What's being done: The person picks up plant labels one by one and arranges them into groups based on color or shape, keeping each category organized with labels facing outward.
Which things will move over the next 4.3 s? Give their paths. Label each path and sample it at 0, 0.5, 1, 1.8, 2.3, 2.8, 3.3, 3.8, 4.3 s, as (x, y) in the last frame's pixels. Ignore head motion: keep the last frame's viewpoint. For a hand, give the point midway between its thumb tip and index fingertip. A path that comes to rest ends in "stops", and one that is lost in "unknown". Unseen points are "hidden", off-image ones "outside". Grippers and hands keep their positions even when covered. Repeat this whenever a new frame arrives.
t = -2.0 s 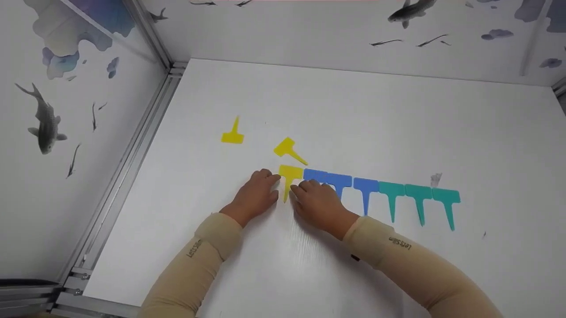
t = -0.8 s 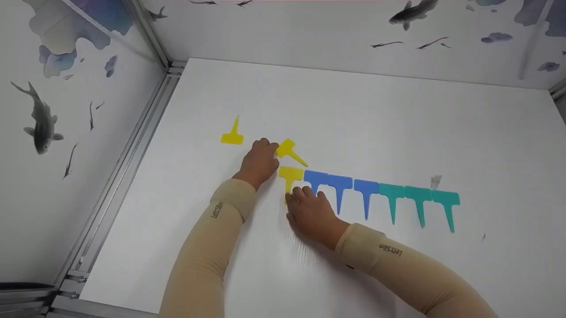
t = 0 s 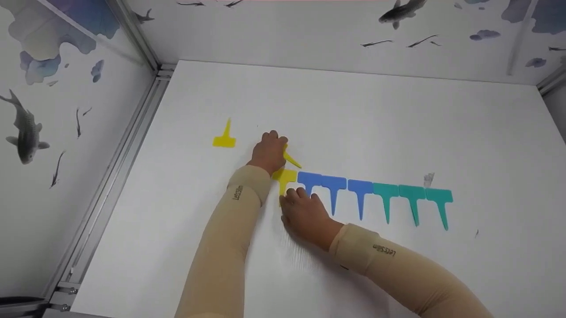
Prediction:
yellow T-shaped plant label: (286, 154) (286, 153) (285, 154) (284, 153) (277, 154) (269, 158) (261, 163) (258, 168) (257, 173)
left hand: (288, 150) (286, 148) (283, 149) (283, 148) (277, 148) (269, 150) (262, 155) (259, 160) (259, 163)

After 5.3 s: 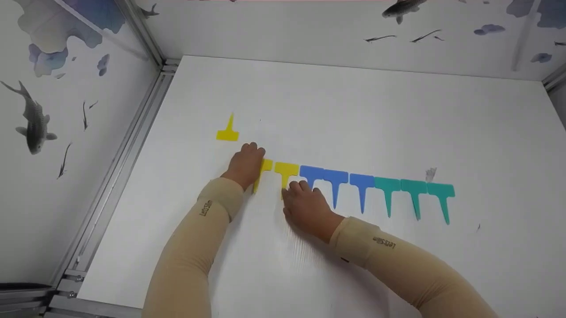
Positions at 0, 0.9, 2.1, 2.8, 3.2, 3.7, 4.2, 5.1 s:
left hand: (265, 160) (264, 161) (266, 176) (265, 177) (265, 178) (262, 179) (263, 185) (259, 183)

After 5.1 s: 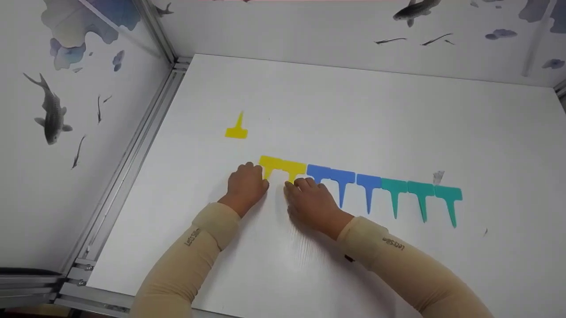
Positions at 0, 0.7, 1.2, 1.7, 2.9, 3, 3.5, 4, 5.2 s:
yellow T-shaped plant label: (237, 129) (237, 129) (237, 129) (237, 129) (235, 133) (234, 133) (231, 135) (229, 140) (232, 146)
left hand: (266, 180) (246, 165) (245, 152) (248, 140) (246, 138) (245, 138) (244, 139) (244, 141) (231, 142)
right hand: (291, 196) (274, 195) stops

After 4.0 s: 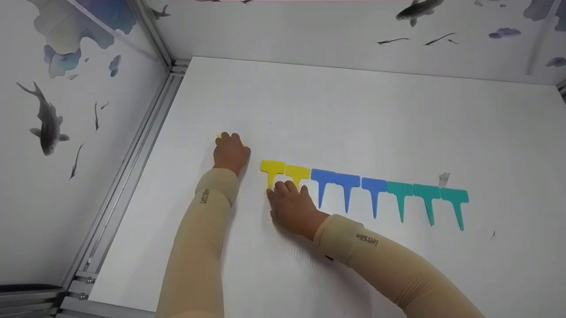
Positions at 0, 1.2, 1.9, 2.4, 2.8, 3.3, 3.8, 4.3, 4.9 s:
yellow T-shaped plant label: (231, 145) (233, 151) (232, 151) (232, 152) (230, 153) (229, 155) (235, 160) (242, 165) (245, 165)
left hand: (246, 146) (233, 147) (231, 149) (232, 150) (231, 152) (229, 156) (234, 164) (241, 169) (245, 169)

